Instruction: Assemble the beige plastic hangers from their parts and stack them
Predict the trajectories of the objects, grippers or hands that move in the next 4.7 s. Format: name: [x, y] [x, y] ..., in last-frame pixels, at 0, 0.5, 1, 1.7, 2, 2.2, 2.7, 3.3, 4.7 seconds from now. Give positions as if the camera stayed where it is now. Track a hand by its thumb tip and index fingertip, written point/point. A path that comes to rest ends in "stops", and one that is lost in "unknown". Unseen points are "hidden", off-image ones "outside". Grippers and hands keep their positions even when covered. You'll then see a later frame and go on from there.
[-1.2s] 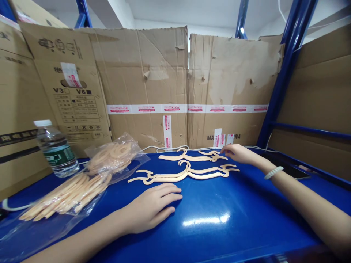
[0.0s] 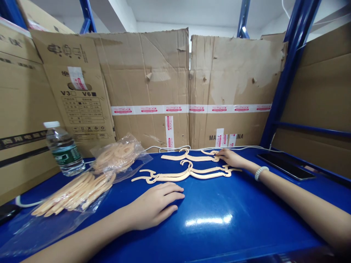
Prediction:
beige plastic hanger: [186, 156] [186, 156] [186, 156] [186, 156] [186, 156] [185, 154] [193, 150] [194, 154] [191, 173]
beige hanger end piece: [212, 153] [210, 148] [171, 182] [164, 178] [157, 172] [152, 169] [143, 163] [150, 165] [146, 187]
left hand: [175, 207]/[187, 200] [176, 208]/[187, 198] [179, 194]/[182, 172] [175, 178]/[171, 185] [172, 177]/[166, 179] [169, 174]/[165, 176] [158, 163]/[155, 166] [158, 169]/[154, 169] [178, 210]/[184, 211]
right hand: [219, 156]/[214, 157] [218, 154]/[211, 151] [201, 187]/[186, 180] [209, 161]/[204, 160] [208, 161]/[207, 163] [208, 160]/[209, 161] [213, 158]/[213, 159] [214, 158]/[213, 159] [222, 179]/[220, 178]

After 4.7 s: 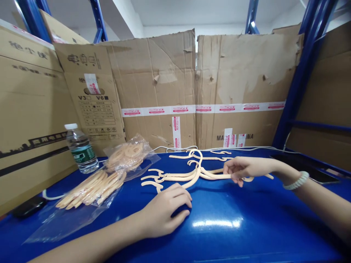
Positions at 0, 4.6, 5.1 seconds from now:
right hand: [231, 180]/[229, 179] [229, 154]/[226, 156] [231, 145]/[226, 147]

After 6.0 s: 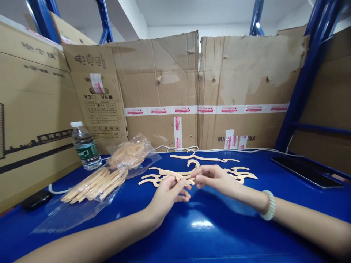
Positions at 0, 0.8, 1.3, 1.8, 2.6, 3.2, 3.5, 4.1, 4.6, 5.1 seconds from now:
beige plastic hanger: [194, 156] [195, 155] [194, 147] [200, 155] [199, 163] [196, 168] [192, 156] [197, 150] [196, 180] [197, 178]
beige hanger end piece: [171, 174] [157, 165] [149, 161] [151, 164] [154, 166] [148, 166] [145, 166] [146, 164] [145, 188] [151, 178]
left hand: [191, 178]/[188, 184] [175, 168]/[172, 171] [163, 162]/[160, 164] [158, 168]/[156, 168] [160, 172]/[158, 173] [161, 172]/[154, 175] [158, 171]/[153, 172] [177, 200]/[179, 205] [179, 213]/[191, 196] [182, 214]/[187, 186]
right hand: [195, 176]/[192, 176] [218, 159]/[218, 161] [221, 163]/[221, 161] [222, 166]/[223, 166] [223, 167]/[225, 167] [221, 173]/[222, 174] [220, 173]/[221, 173] [226, 170]/[226, 169] [233, 187]/[233, 187] [217, 183]/[211, 170]

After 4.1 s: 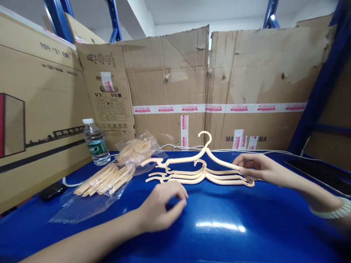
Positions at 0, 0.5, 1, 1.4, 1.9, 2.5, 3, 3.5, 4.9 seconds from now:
beige plastic hanger: [205, 172] [205, 172] [205, 171] [204, 165] [204, 165] [204, 164] [203, 164] [203, 162] [200, 160]
beige plastic hanger: [205, 169] [205, 169] [205, 168] [204, 162] [204, 162] [204, 162] [203, 161] [203, 159] [200, 158]
beige plastic hanger: [205, 176] [205, 176] [205, 174] [204, 168] [204, 168] [204, 167] [203, 167] [203, 164] [200, 163]
beige plastic hanger: [205, 150] [204, 180] [206, 178] [204, 171] [205, 170] [205, 170] [204, 170] [203, 167] [200, 166]
beige hanger end piece: [155, 161] [153, 186] [159, 176] [163, 170] [165, 168] [165, 168] [163, 168] stops
left hand: [186, 200]/[188, 205] [188, 213]/[199, 196] [190, 214]/[195, 186] [195, 204]/[194, 179] [196, 199]/[193, 177] [196, 199]/[193, 177] [193, 196]/[192, 176] [190, 191]/[187, 173] [189, 194]/[194, 183]
right hand: [238, 171]/[236, 170] [244, 189]/[243, 190] [226, 184]/[220, 170] [213, 182]/[209, 166] [215, 180]/[211, 165] [214, 181]/[211, 165] [217, 176]/[209, 165] [219, 171]/[215, 171] [219, 186]/[233, 190]

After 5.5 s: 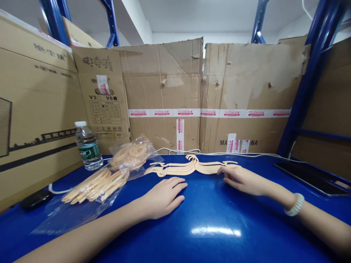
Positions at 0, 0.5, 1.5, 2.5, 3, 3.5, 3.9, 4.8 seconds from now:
beige hanger end piece: [157, 171] [157, 171] [157, 171] [157, 171] [157, 171] [157, 171] [157, 170] [171, 185]
left hand: [184, 198]/[189, 186] [184, 198]/[188, 186] [184, 197]/[189, 186] [182, 198]/[188, 186] [182, 199]/[187, 192] [184, 211]/[196, 199] [181, 199]/[186, 184] [183, 186]/[184, 182]
right hand: [225, 178]/[219, 177] [226, 180]/[219, 178] [228, 166]/[223, 168] [229, 158]/[228, 161] [219, 173]/[216, 173] [218, 173]/[219, 175] [221, 176]/[224, 178] [220, 182]/[217, 181]

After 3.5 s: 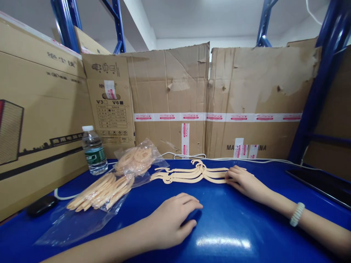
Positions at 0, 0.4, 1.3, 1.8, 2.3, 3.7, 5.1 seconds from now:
beige plastic hanger: [203, 175] [206, 175] [202, 178] [199, 170] [201, 171] [204, 196] [197, 203]
beige hanger end piece: [163, 178] [163, 177] [178, 193] [174, 187] [172, 183] hidden hidden
left hand: [194, 224]/[206, 210] [190, 210]/[194, 193] [192, 195]/[192, 191] [187, 188]/[181, 183] [183, 183]/[176, 178] [199, 202]/[199, 192] [187, 204]/[189, 204]
right hand: [227, 180]/[228, 183] [231, 185]/[234, 186] [231, 192]/[228, 190] [244, 179]/[231, 174] [229, 183]/[222, 175] [225, 222]/[206, 192] [223, 225]/[204, 209]

